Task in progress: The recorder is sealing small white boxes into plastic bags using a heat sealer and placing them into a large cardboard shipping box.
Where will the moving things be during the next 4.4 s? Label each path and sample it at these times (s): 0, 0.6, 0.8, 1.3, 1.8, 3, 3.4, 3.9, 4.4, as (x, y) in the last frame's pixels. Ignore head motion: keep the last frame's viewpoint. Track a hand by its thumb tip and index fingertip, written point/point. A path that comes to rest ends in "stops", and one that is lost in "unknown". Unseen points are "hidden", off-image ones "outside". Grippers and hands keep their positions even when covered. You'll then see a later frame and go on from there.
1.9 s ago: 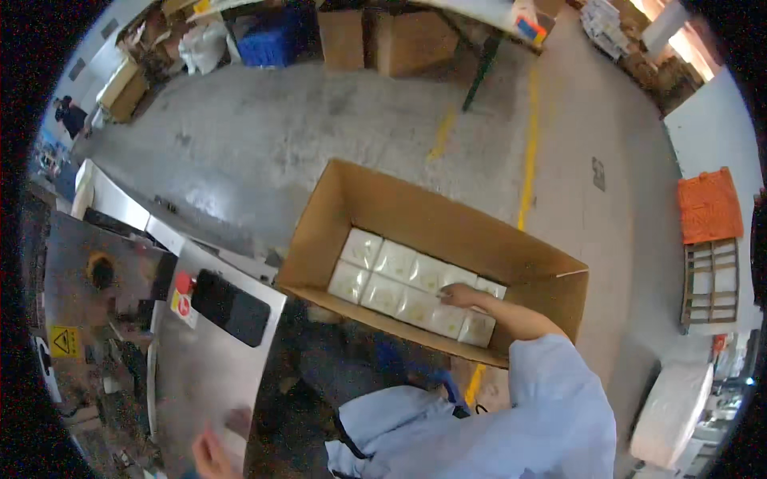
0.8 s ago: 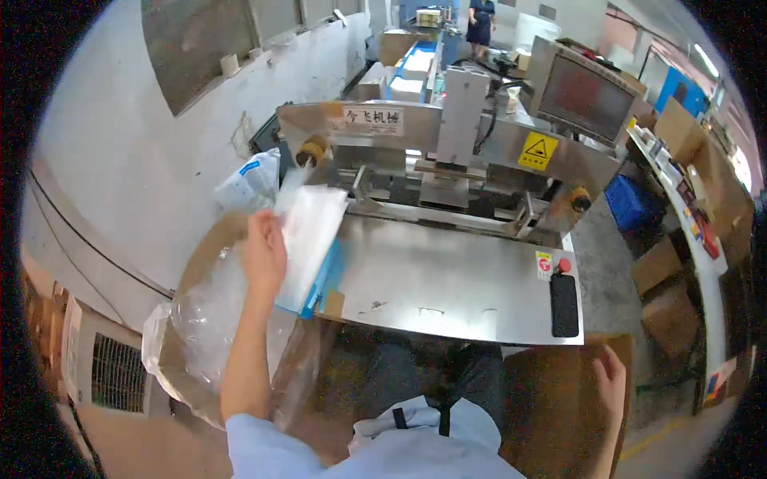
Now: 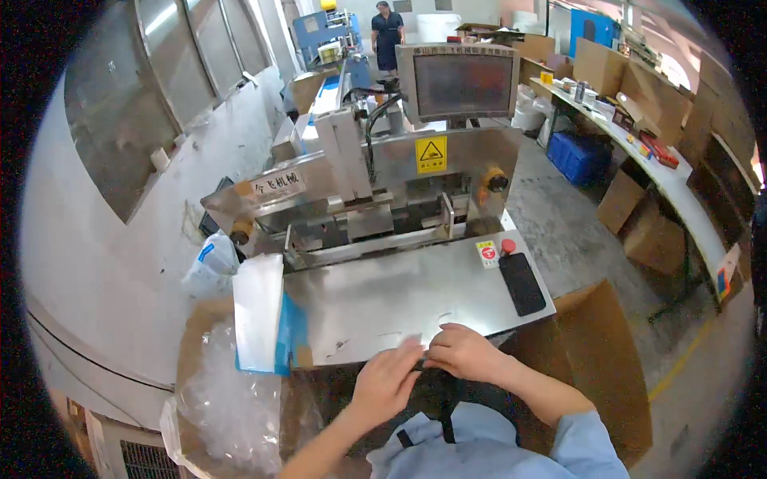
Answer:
white packet with gold logo: hidden hidden hidden hidden hidden (376, 263) (376, 263) (377, 263) (428, 344)
clear plastic bag: (424, 350) (425, 362) (401, 327) (383, 269) (376, 269) (383, 264) hidden hidden hidden
left hand: (417, 369)/(415, 344) (392, 352)/(388, 349) (373, 306)/(367, 306) (365, 237)/(359, 232) (412, 326)/(389, 305) (399, 323)/(359, 302) (386, 318)/(352, 300) (369, 255)/(359, 268) (425, 336)/(418, 311)
right hand: (437, 362)/(440, 355) (455, 339)/(454, 335) (424, 295)/(426, 291) (397, 227)/(400, 226) (385, 246)/(386, 223) (380, 233)/(390, 210) (416, 273)/(422, 252) (394, 264)/(399, 256) (433, 343)/(416, 284)

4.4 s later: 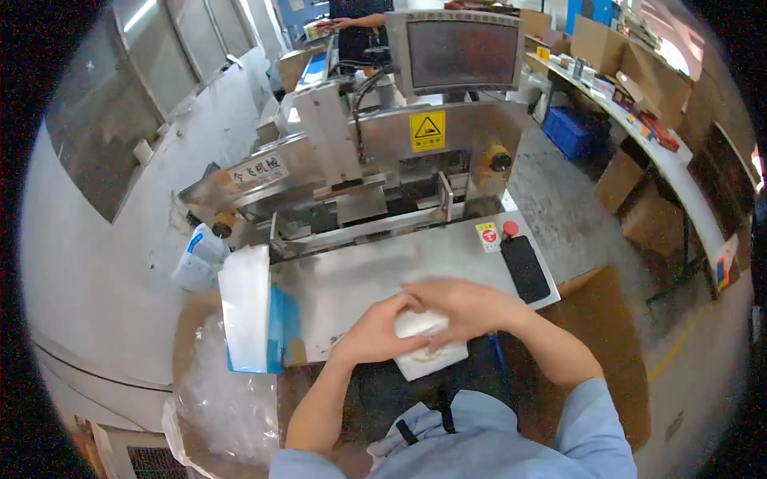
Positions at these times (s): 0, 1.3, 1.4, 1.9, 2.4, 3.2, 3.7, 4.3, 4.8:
white packet with gold logo: (428, 341) (559, 374) (548, 363) (520, 334) (531, 339) (522, 337) (524, 335) hidden hidden
clear plastic bag: hidden hidden hidden hidden hidden hidden hidden (442, 333) (427, 349)
left hand: (424, 331)/(416, 304) (192, 353)/(170, 343) (188, 374)/(169, 369) (191, 393)/(174, 374) (192, 367)/(176, 353) (210, 320)/(191, 316) (241, 293)/(235, 281) (414, 349)/(416, 340) (420, 369)/(422, 344)
right hand: (433, 340)/(413, 277) (565, 380)/(569, 379) (558, 364)/(561, 362) (521, 339)/(532, 336) (524, 357)/(523, 367) (531, 353)/(542, 354) (531, 356)/(536, 356) (462, 347)/(461, 312) (439, 361)/(438, 352)

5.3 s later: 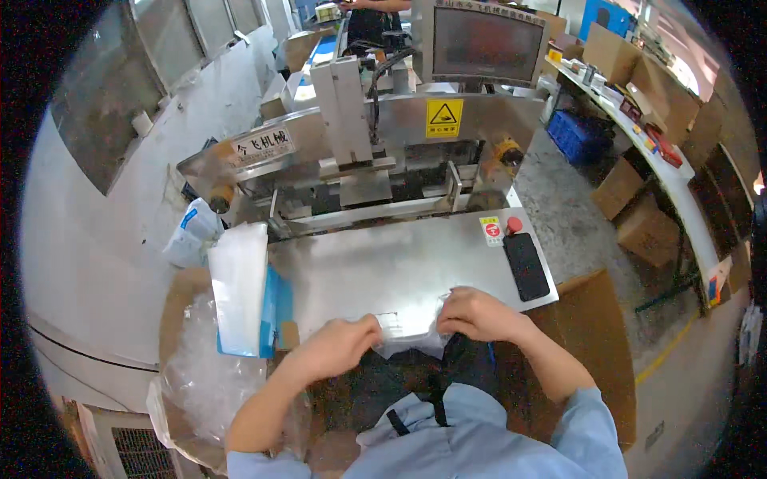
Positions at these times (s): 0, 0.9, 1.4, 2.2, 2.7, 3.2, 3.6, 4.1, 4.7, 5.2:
white packet with gold logo: hidden hidden hidden hidden (377, 234) (377, 234) (382, 232) (461, 311) (580, 337) (537, 327)
clear plastic bag: (411, 335) (356, 243) (374, 243) (375, 236) (380, 235) hidden hidden hidden hidden hidden
left hand: (380, 338)/(376, 333) (335, 198)/(340, 193) (417, 297)/(391, 271) (415, 301)/(391, 279) (385, 289)/(347, 272) (362, 263)/(339, 255) (374, 224)/(368, 229) (359, 257)/(359, 253) (383, 223)/(368, 229) (358, 223)/(350, 224)
right hand: (447, 330)/(447, 327) (379, 198)/(384, 196) (381, 212)/(385, 188) (376, 203)/(384, 190) (383, 199)/(390, 190) (413, 240)/(422, 222) (397, 228)/(419, 218) (478, 317)/(485, 269) (578, 351)/(588, 334) (543, 336)/(554, 335)

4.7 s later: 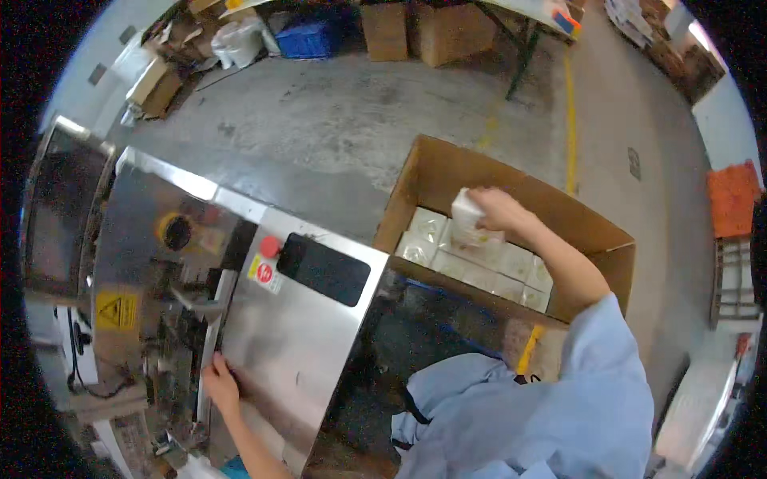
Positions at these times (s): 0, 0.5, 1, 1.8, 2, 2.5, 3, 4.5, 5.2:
white packet with gold logo: (470, 213) (429, 225) (436, 221) hidden hidden hidden hidden hidden hidden
clear plastic bag: hidden hidden hidden outside outside (321, 467) (303, 437) (232, 394) (228, 392)
left hand: (219, 358)/(222, 366) (210, 385)/(210, 388) outside outside outside (331, 473)/(330, 468) (320, 458)/(308, 451) (196, 375)/(186, 364) (288, 396)/(258, 399)
right hand: (483, 228)/(475, 201) (443, 226)/(451, 212) (446, 217)/(452, 223) (448, 213)/(445, 207) (376, 250)/(355, 220) (299, 462)/(294, 454) (332, 424)/(328, 420) (194, 355)/(188, 343) (209, 366)/(190, 352)

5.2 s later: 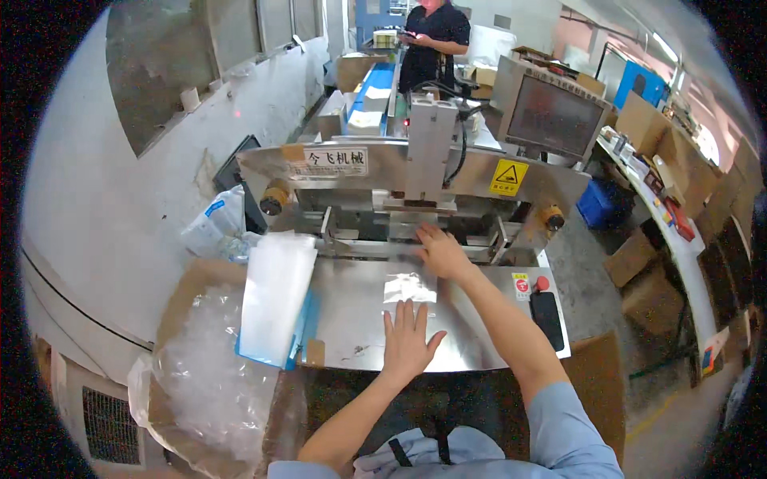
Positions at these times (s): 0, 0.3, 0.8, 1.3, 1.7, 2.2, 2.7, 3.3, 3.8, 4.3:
white packet with gold logo: hidden hidden (415, 265) (415, 265) (415, 265) (434, 299) (546, 357) (551, 419) (516, 408) hidden
left hand: (446, 333)/(425, 306) (442, 335)/(420, 310) (433, 328)/(403, 302) (428, 326)/(396, 300) (395, 282)/(368, 274) (419, 303)/(404, 285) (452, 301)/(442, 276) (455, 333)/(454, 308) (452, 342)/(451, 317) (509, 372)/(508, 342)
right hand: (422, 252)/(424, 231) (420, 243)/(424, 226) (424, 231)/(428, 225) (459, 278)/(462, 259) (444, 287)/(452, 265) (455, 306)/(467, 282) (555, 370)/(571, 333) (560, 424)/(550, 427) (511, 421)/(510, 430) (598, 380)/(599, 373)

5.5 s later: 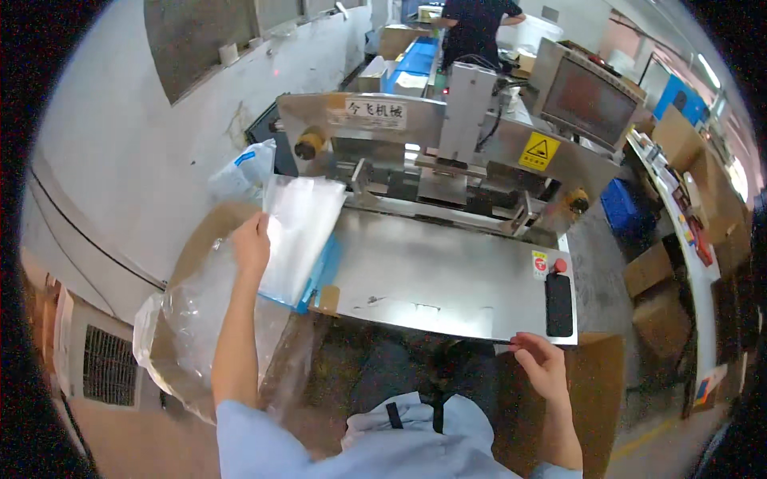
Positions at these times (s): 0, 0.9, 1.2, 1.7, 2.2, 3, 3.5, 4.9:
clear plastic bag: (278, 211) (469, 330) (465, 336) (453, 346) (455, 311) (458, 320) (439, 283) (438, 237)
left hand: (268, 220)/(266, 220) (456, 351)/(463, 331) (452, 349)/(456, 335) (424, 349)/(424, 344) (416, 320)/(420, 310) (409, 332)/(424, 325) (422, 247)/(417, 245) (456, 300)/(440, 269)
right hand: (519, 354)/(521, 336) (480, 346)/(489, 338) (478, 350)/(485, 345) (490, 362)/(488, 360) (501, 316)/(496, 316) (504, 326)/(500, 325) (480, 260)/(480, 259) (448, 209)/(459, 193)

